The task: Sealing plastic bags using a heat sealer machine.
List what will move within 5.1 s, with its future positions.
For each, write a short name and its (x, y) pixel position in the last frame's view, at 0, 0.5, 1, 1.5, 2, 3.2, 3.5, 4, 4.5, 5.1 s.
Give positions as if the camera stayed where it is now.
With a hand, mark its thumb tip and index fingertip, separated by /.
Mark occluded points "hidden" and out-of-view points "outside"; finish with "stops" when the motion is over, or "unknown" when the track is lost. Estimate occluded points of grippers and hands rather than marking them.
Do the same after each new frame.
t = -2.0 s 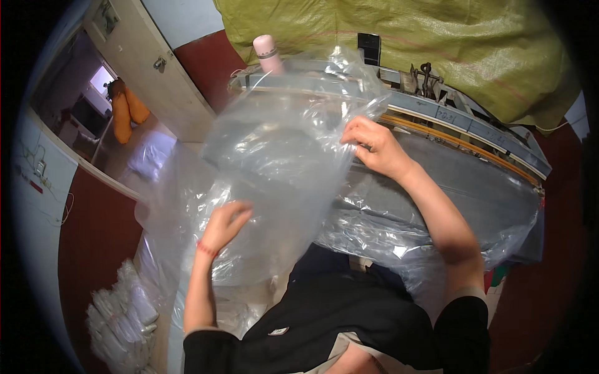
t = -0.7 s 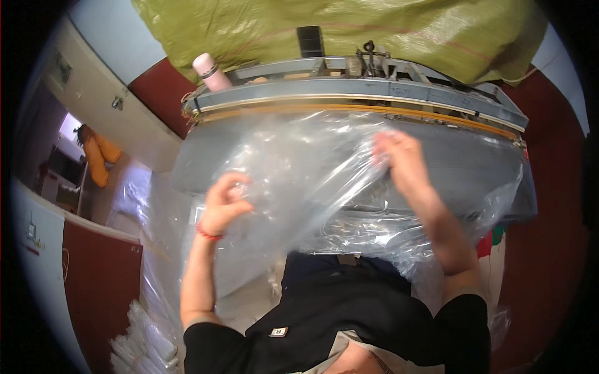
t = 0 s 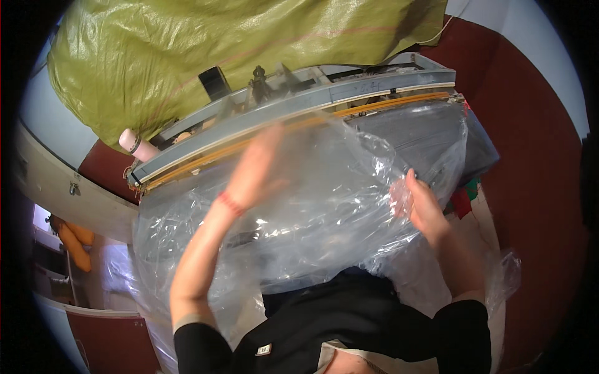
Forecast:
large clear plastic bag: (309, 210) (348, 209) (362, 211) (370, 196) (363, 199) (264, 230) (273, 232) (298, 199) (297, 191) (259, 213)
left hand: (285, 179)/(281, 128) (366, 115)/(364, 119) (378, 134)/(372, 135) (334, 181)/(330, 184) (289, 213)/(296, 212) (183, 230)/(181, 222) (196, 204)/(192, 200) (162, 189)/(165, 189) (161, 184)/(163, 183) (148, 205)/(146, 204)
right hand: (413, 169)/(393, 188) (426, 215)/(418, 228) (414, 142)/(409, 123) (451, 129)/(454, 130) (450, 119)/(455, 120) (461, 111)/(467, 114) (485, 115)/(482, 114) (438, 98)/(440, 100) (439, 93)/(441, 96) (335, 99)/(338, 89)

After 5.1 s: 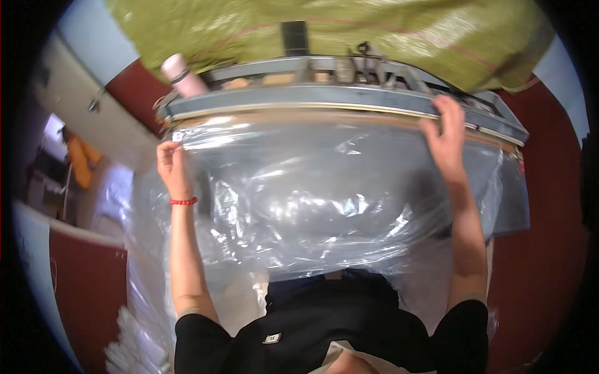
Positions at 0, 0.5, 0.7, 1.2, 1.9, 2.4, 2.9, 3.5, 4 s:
large clear plastic bag: (309, 196) (327, 219) (327, 229) (333, 234) (332, 237) (333, 234) (329, 232) (340, 220) (354, 200)
left hand: (181, 146)/(179, 144) (237, 198)/(228, 176) (257, 211)/(243, 183) (221, 183)/(214, 181) (204, 188)/(199, 174) (247, 207)/(243, 208) (210, 182)/(204, 178) (213, 156)/(213, 158) (202, 120)/(203, 124)
right hand: (437, 116)/(444, 108) (501, 176)/(502, 179) (510, 186)/(511, 190) (511, 186)/(511, 189) (510, 186)/(510, 190) (511, 186)/(511, 190) (511, 187)/(512, 191) (516, 181)/(514, 182) (497, 142)/(497, 146)

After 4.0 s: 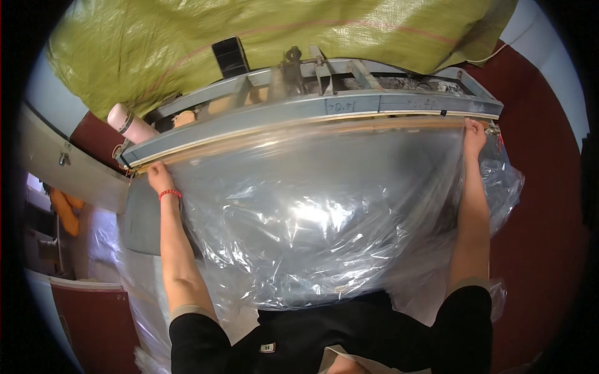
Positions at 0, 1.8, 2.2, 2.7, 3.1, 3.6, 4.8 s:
large clear plastic bag: (318, 215) (337, 256) (264, 259) (274, 284) (274, 295) (313, 251) (266, 248)
left hand: (159, 161)/(161, 164) (291, 296)/(290, 292) (119, 269)/(117, 265) (241, 178)/(223, 166) (234, 187)/(223, 189) (253, 322)/(262, 315) (156, 202)/(147, 188)
right hand: (467, 118)/(468, 122) (427, 85)/(424, 85) (304, 139)/(303, 145) (302, 135)/(273, 150) (250, 197)/(234, 165) (422, 120)/(417, 116) (503, 158)/(503, 162)

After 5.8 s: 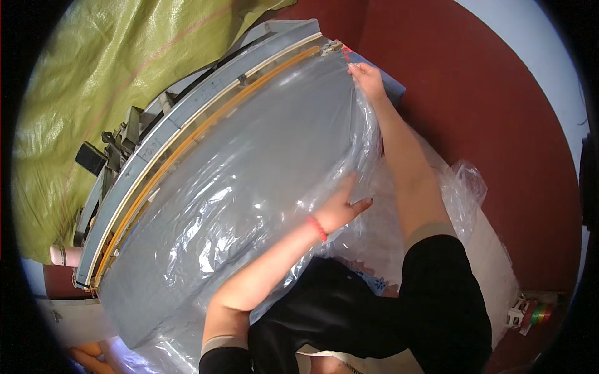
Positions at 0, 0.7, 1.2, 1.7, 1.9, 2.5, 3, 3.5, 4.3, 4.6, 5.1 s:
large clear plastic bag: (257, 206) (252, 223) (225, 279) (188, 286) (209, 269) (216, 266) (218, 265) (214, 238) (203, 239) (200, 259) (188, 303)
left hand: (365, 201)/(360, 177) (127, 328)/(119, 307) (177, 340)/(177, 333) (75, 326)/(70, 324) (144, 297)/(129, 282) (142, 276)/(132, 268) (131, 260)/(127, 260) (105, 267)/(109, 268) (101, 268)/(102, 268) (111, 271)/(111, 269) (123, 306)/(120, 303)
right hand: (350, 66)/(348, 72) (353, 65)/(351, 71) (361, 60)/(360, 67) (362, 61)/(364, 63) (365, 61)/(366, 65) (367, 59)/(366, 65) (410, 49)/(405, 48) (304, 54)/(306, 60) (304, 47)/(304, 55) (363, 43)/(369, 39) (150, 262)/(147, 254)

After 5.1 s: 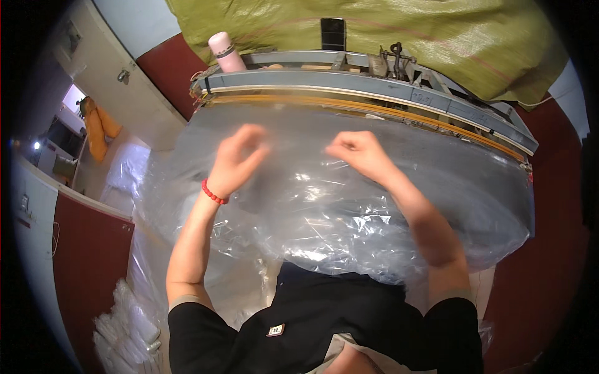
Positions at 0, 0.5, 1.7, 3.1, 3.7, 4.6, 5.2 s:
large clear plastic bag: (332, 210) (346, 237) (383, 231) (357, 254) (337, 232) (335, 220) (350, 205)
left hand: (261, 146)/(261, 141) (208, 208)/(212, 205) (425, 213)/(429, 211) (239, 234)/(270, 229) (110, 176)/(114, 174) (257, 165)/(253, 143) (248, 123)/(246, 123)
right hand: (337, 151)/(340, 144) (550, 232)/(549, 236) (531, 204)/(533, 211) (530, 203)/(533, 208) (532, 202)/(534, 206) (534, 203)/(534, 208) (553, 214)/(552, 214)

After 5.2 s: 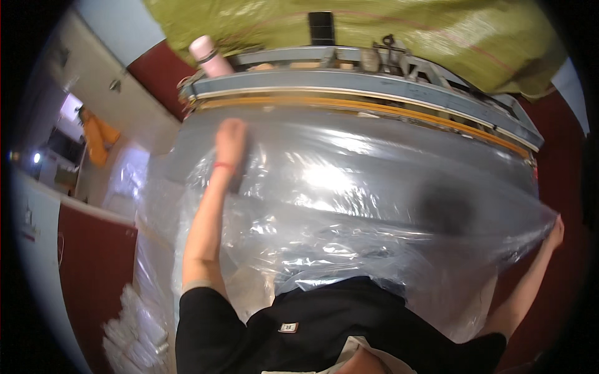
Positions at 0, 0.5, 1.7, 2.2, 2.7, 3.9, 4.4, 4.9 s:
large clear plastic bag: (346, 210) (375, 187) (313, 211) (326, 219) (347, 216) (398, 211) (355, 217) (343, 212)
left hand: (237, 128)/(236, 128) (207, 109)/(207, 114) (205, 165)/(205, 162) (227, 243)/(229, 241) (145, 118)/(139, 119) (441, 264)/(446, 259) (258, 209)/(277, 182) (233, 204)/(233, 210)
right hand: (558, 212)/(556, 212) (520, 149)/(519, 153) (413, 115)/(415, 94) (473, 143)/(472, 143) (546, 219)/(545, 224) (536, 207)/(535, 210) stops

